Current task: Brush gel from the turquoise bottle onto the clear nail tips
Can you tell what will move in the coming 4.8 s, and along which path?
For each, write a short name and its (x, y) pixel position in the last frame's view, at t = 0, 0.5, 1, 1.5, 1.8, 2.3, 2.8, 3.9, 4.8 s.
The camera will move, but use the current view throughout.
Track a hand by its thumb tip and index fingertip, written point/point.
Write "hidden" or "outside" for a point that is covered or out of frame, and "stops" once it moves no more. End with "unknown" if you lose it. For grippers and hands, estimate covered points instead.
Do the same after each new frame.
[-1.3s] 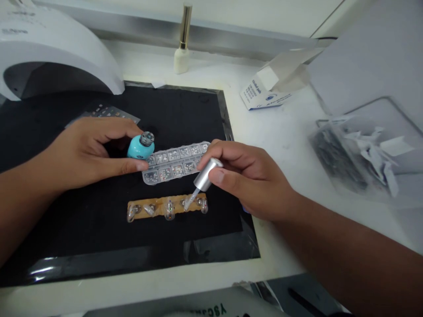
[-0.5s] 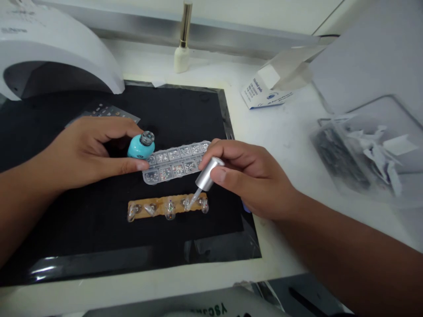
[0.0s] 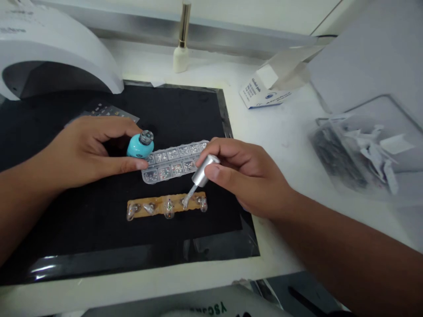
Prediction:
turquoise gel bottle: (140, 146) (141, 146) (140, 146) (140, 146) (140, 147) (140, 146) (140, 146) (148, 146) (154, 160)
silver brush cap: (204, 173) (203, 170) (208, 171) (205, 172) (206, 170) (205, 171) (205, 168) (218, 150) (218, 109)
left hand: (152, 164)/(146, 149) (151, 164)/(146, 149) (151, 163)/(145, 151) (151, 163)/(146, 150) (150, 164)/(145, 150) (150, 163)/(146, 149) (151, 165)/(146, 150) (156, 164)/(155, 148) (163, 175)/(160, 160)
right hand: (199, 166)/(198, 171) (195, 164)/(199, 170) (200, 164)/(202, 170) (199, 168)/(199, 172) (199, 163)/(198, 168) (200, 164)/(198, 170) (201, 159)/(200, 166) (219, 135)/(211, 144) (222, 85)/(213, 109)

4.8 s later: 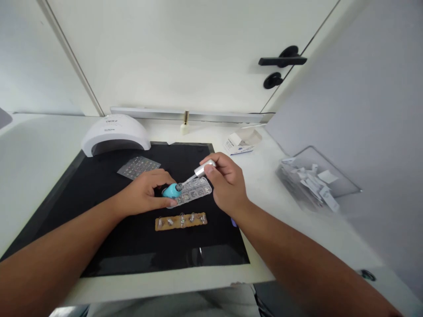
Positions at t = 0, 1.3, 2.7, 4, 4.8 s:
turquoise gel bottle: (172, 191) (173, 190) (164, 183) stops
silver brush cap: (203, 169) (197, 173) (218, 200) (214, 199) (213, 201)
left hand: (178, 200)/(175, 191) (177, 200)/(176, 191) (169, 192)/(166, 184) (175, 192)/(166, 184) (176, 192)/(168, 184)
right hand: (203, 162)/(201, 168) (194, 168)/(195, 172) (218, 198)/(214, 199) (214, 196)/(209, 197) (212, 198)/(208, 200)

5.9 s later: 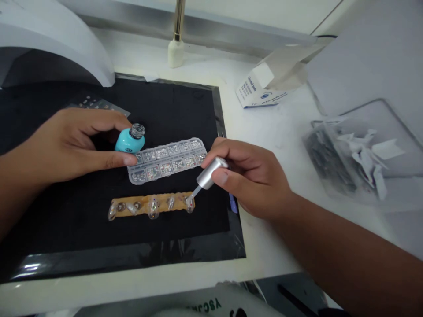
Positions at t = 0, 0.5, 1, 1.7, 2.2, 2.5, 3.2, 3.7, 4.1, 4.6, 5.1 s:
silver brush cap: (210, 174) (210, 175) (216, 168) (213, 172) (212, 172) (212, 170) (216, 177) (212, 174) (214, 166) (212, 183) (212, 178)
right hand: (204, 170)/(204, 175) (205, 172)/(204, 175) (210, 161)/(210, 169) (209, 167)/(208, 173) (208, 169)/(205, 173) (210, 163)/(207, 171) (216, 172)/(207, 176) (212, 168)/(203, 172) (213, 156)/(207, 164) (211, 179)/(202, 182) (210, 171)/(203, 177)

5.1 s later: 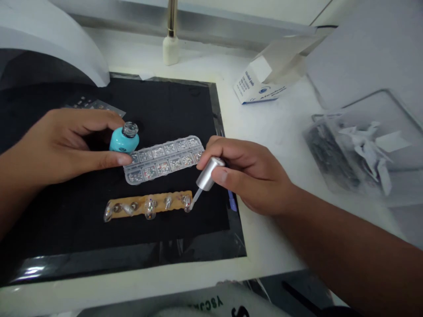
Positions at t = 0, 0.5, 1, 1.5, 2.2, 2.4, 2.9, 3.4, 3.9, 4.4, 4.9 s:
turquoise gel bottle: (124, 139) (125, 138) (125, 134) (114, 136) (120, 150) (120, 150) (125, 148) (125, 149) (121, 147) (115, 136) (117, 132)
silver brush cap: (208, 175) (213, 174) (206, 159) hidden (148, 88) (145, 98) (134, 120) (156, 91) (155, 90) (132, 161) (137, 166)
left hand: (137, 159)/(134, 140) (136, 159)/(134, 139) (132, 153)/(137, 135) (119, 153)/(124, 138) (126, 169)/(126, 154) (126, 170)/(126, 155) (132, 166)/(129, 151) (129, 166)/(127, 151) (126, 166)/(128, 150) (120, 156)/(121, 143) (122, 149)/(123, 139)
right hand: (206, 168)/(200, 174) (212, 168)/(201, 173) (206, 146)/(196, 151) unknown

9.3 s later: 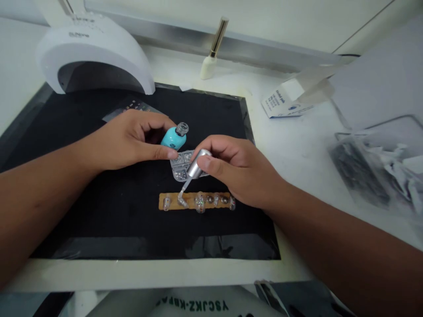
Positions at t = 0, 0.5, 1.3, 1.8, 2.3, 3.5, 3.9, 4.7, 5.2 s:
silver brush cap: (198, 166) (197, 168) (200, 172) (203, 184) (202, 188) (209, 183) (207, 200) (211, 214) (212, 210)
right hand: (190, 158)/(193, 165) (189, 159)/(192, 166) (191, 164)/(192, 171) (196, 191)/(199, 184) (189, 196)/(201, 190) (199, 187)/(205, 183) (194, 212)/(203, 196) (198, 230)/(207, 209) (203, 233)/(206, 204)

